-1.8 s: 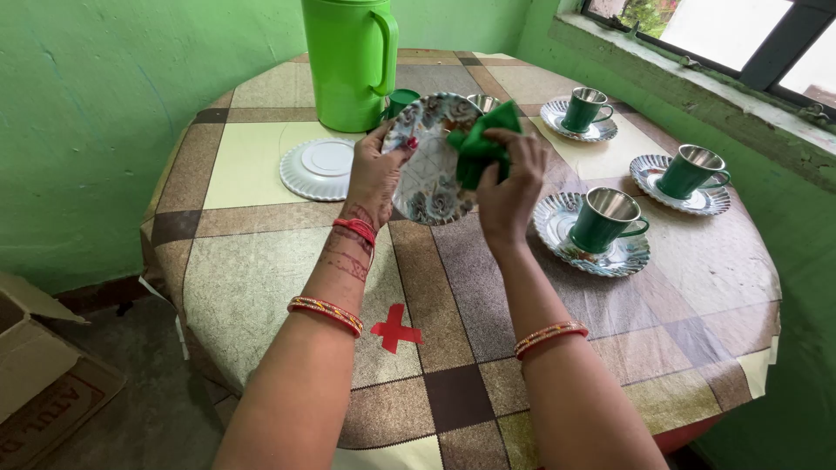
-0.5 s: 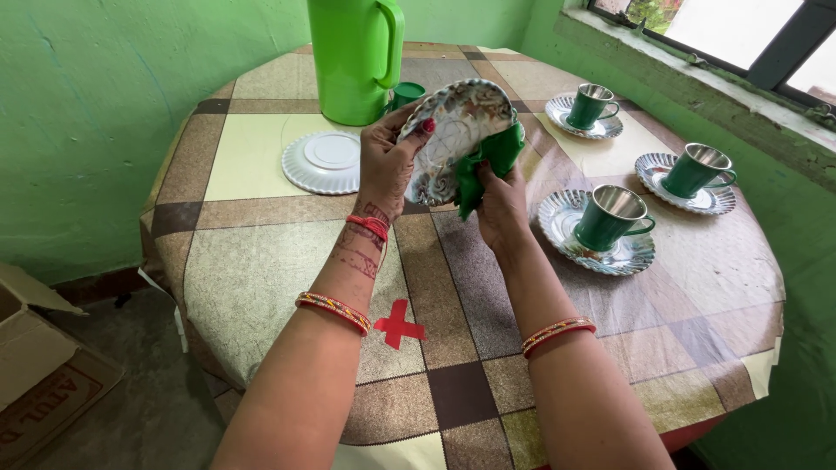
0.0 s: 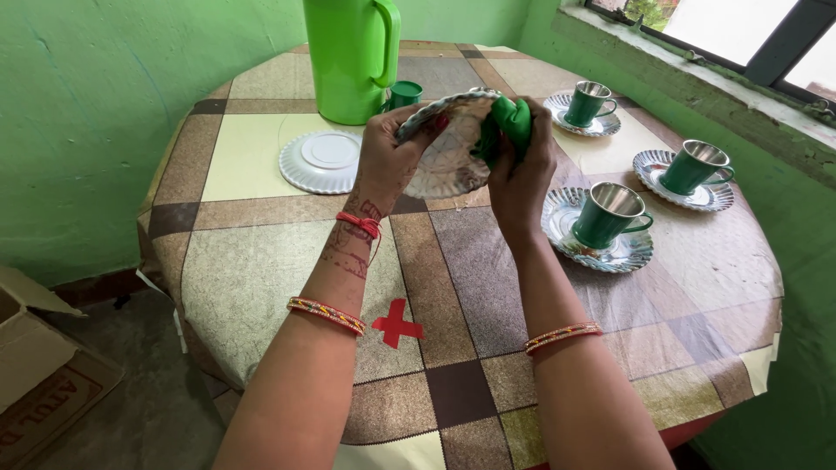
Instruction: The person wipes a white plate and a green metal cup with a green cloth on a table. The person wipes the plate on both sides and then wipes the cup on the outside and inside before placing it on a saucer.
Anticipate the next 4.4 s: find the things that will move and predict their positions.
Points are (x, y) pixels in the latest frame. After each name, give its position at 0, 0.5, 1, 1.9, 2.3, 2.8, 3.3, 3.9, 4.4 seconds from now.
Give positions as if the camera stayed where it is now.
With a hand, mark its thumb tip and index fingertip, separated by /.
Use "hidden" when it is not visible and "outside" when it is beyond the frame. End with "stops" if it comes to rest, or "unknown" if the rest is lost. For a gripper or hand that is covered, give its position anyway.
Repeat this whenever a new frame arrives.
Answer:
floral plate with white back: (449, 142) (458, 129) (459, 140) (447, 137) (470, 151) (459, 139) (458, 141) (462, 142) (444, 130)
green cloth: (504, 131) (490, 158) (507, 141) (437, 153) (452, 139) (454, 129) (461, 125) (460, 120) (460, 128)
left hand: (437, 127)/(443, 109) (421, 118)/(420, 104) (436, 121)/(440, 108) (402, 121)/(421, 127) (420, 116)/(440, 120) (402, 105)/(427, 104) (396, 107)/(423, 99) (404, 111)/(431, 105) (390, 101)/(409, 98)
right hand: (513, 138)/(520, 102) (484, 156)/(498, 135) (506, 146)/(530, 117) (445, 156)/(458, 145) (468, 147)/(467, 135) (420, 167)/(444, 115) (436, 156)/(441, 120) (431, 153)/(437, 113) (445, 160)/(461, 122)

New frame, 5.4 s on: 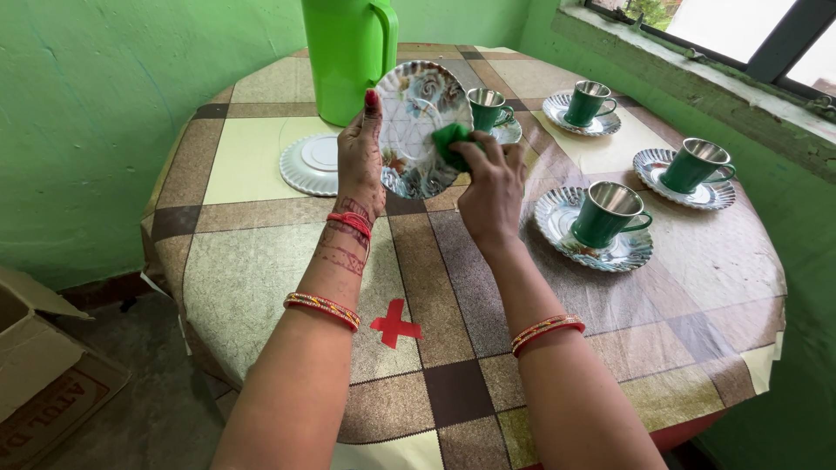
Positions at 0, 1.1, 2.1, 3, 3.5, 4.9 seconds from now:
floral plate with white back: (422, 129) (442, 169) (440, 154) (444, 165) (426, 133) (449, 151)
green cloth: (453, 145) (483, 131) (492, 130) (490, 129) (454, 179) (459, 133)
left hand: (370, 96)/(383, 94) (431, 143)/(442, 124) (434, 124)/(437, 107) (435, 136)/(443, 125) (389, 113)/(391, 106) (396, 115)/(434, 115)
right hand: (478, 171)/(459, 150) (485, 143)/(490, 111) (494, 137)/(502, 103) (485, 139)/(495, 106) (454, 168)/(460, 155) (450, 155)/(452, 132)

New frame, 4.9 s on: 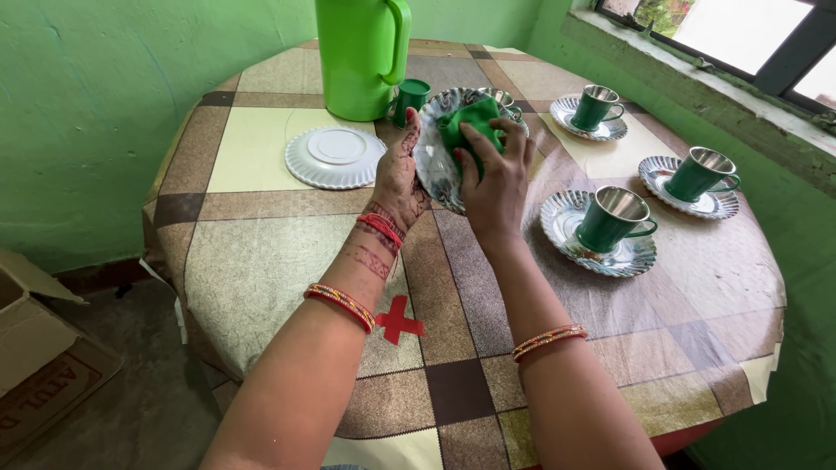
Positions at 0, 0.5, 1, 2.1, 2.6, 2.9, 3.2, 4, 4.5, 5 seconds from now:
floral plate with white back: (460, 149) (457, 141) (431, 123) (447, 137) (407, 124) (447, 153) (465, 171) (451, 192) (448, 167) (440, 139)
green cloth: (470, 131) (442, 125) (402, 153) (464, 123) (399, 163) (501, 125) (460, 119) (476, 154) (484, 162) (460, 169)
left hand: (408, 111)/(446, 111) (395, 106)/(424, 104) (364, 88)/(396, 101) (406, 101)/(422, 93) (346, 90)/(362, 84) (397, 105)/(408, 105) (422, 114)/(440, 115) (465, 147)/(463, 132) (436, 130)/(440, 120) (408, 112)/(407, 108)
right hand: (460, 153)/(464, 129) (456, 165)/(437, 125) (433, 187)/(395, 156) (462, 170)/(466, 111) (422, 191)/(395, 155) (511, 133)/(531, 99) (446, 155)/(444, 104) (476, 143)/(488, 119) (492, 142)/(494, 136) (481, 156)/(473, 152)

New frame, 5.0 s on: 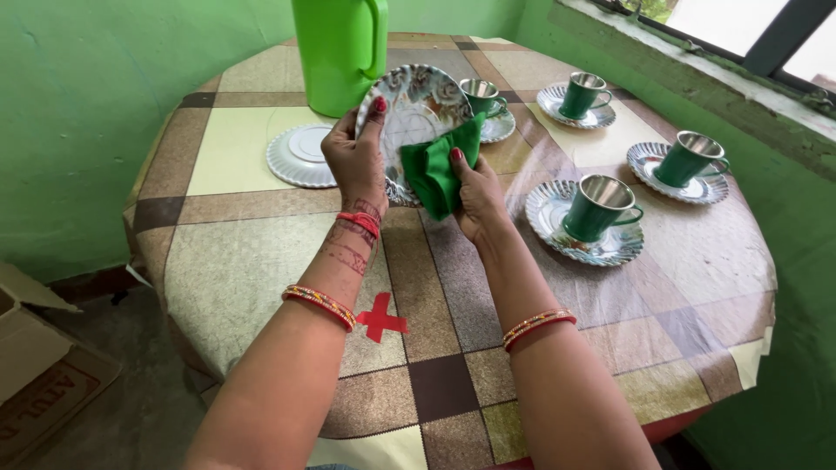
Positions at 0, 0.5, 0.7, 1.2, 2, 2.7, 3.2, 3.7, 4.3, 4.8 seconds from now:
floral plate with white back: (415, 134) (414, 142) (423, 128) (434, 127) (423, 160) (370, 92) (436, 166) (436, 149) (398, 125) (424, 128)
green cloth: (439, 164) (457, 143) (460, 140) (466, 148) (462, 155) (392, 173) (428, 148) (428, 136) (391, 135) (404, 116)
left hand: (381, 108)/(380, 104) (394, 115)/(397, 102) (386, 104)/(387, 96) (400, 113)/(401, 104) (408, 127)/(413, 116) (317, 90)/(329, 87) (385, 132)/(402, 146) (382, 115)/(407, 127) (326, 96)/(361, 100) (363, 95)/(381, 91)
right hand: (458, 151)/(451, 147) (463, 128)/(474, 114) (471, 127)/(474, 116) (478, 136)/(487, 119) (466, 143)/(478, 121) (407, 163)/(405, 163) (425, 150)/(466, 101) (399, 157)/(431, 120) (388, 173)/(376, 133) (390, 162)/(383, 115)

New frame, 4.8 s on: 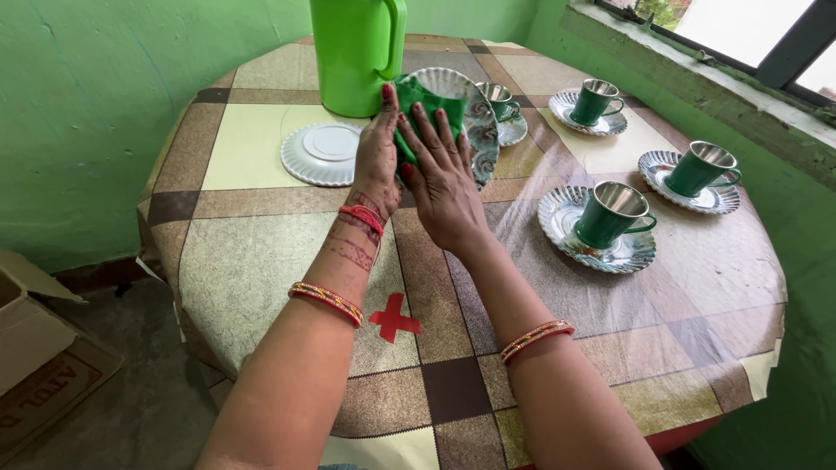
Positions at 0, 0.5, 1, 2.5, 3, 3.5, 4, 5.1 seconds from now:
floral plate with white back: (443, 131) (434, 124) (392, 116) (449, 132) (463, 152) (480, 148) (476, 142) (474, 163)
green cloth: (425, 117) (461, 119) (387, 147) (484, 118) (484, 131) (478, 121) (464, 122) (494, 120)
left hand: (384, 96)/(400, 92) (376, 96)/(406, 92) (330, 89)/(344, 83) (405, 116)/(409, 109) (444, 137)/(451, 121) (443, 148)/(451, 110) (434, 146)/(437, 108) (456, 162)/(471, 123)
right hand: (409, 163)/(404, 117) (430, 159)/(441, 113) (377, 193)/(366, 147) (471, 133)/(495, 97) (473, 131)/(492, 94) (455, 141)/(453, 95) (446, 150)/(439, 113) (461, 126)/(469, 87)

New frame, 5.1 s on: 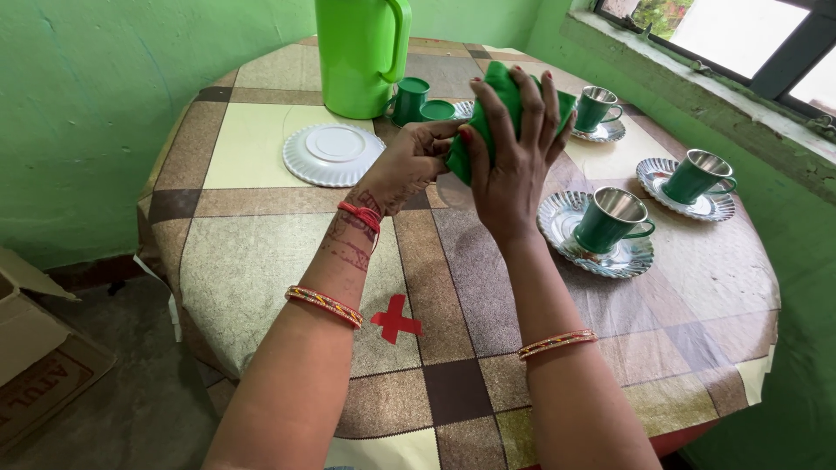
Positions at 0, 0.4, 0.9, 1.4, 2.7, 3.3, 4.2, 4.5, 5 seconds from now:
floral plate with white back: (481, 163) (493, 157) (487, 162) (475, 143) (475, 143) (460, 146) (454, 147) (459, 143) (437, 110)
green cloth: (503, 120) (532, 146) (535, 128) (504, 103) (516, 107) (488, 98) (461, 104) (499, 102) (486, 125)
left hand: (463, 162)/(479, 123) (466, 165)/(481, 127) (476, 175)/(484, 122) (460, 151)/(462, 103) (467, 161)/(471, 117) (456, 164)/(458, 123) (453, 152)/(451, 105) (456, 154)/(453, 107) (423, 122)/(408, 86)
right hand: (470, 126)/(479, 88) (561, 112)/(550, 93) (536, 109)/(561, 119) (492, 116)/(519, 88) (518, 113)/(532, 78) (489, 120)/(491, 81) (463, 133)/(445, 104) (504, 124)/(503, 80) (493, 143)/(506, 98)

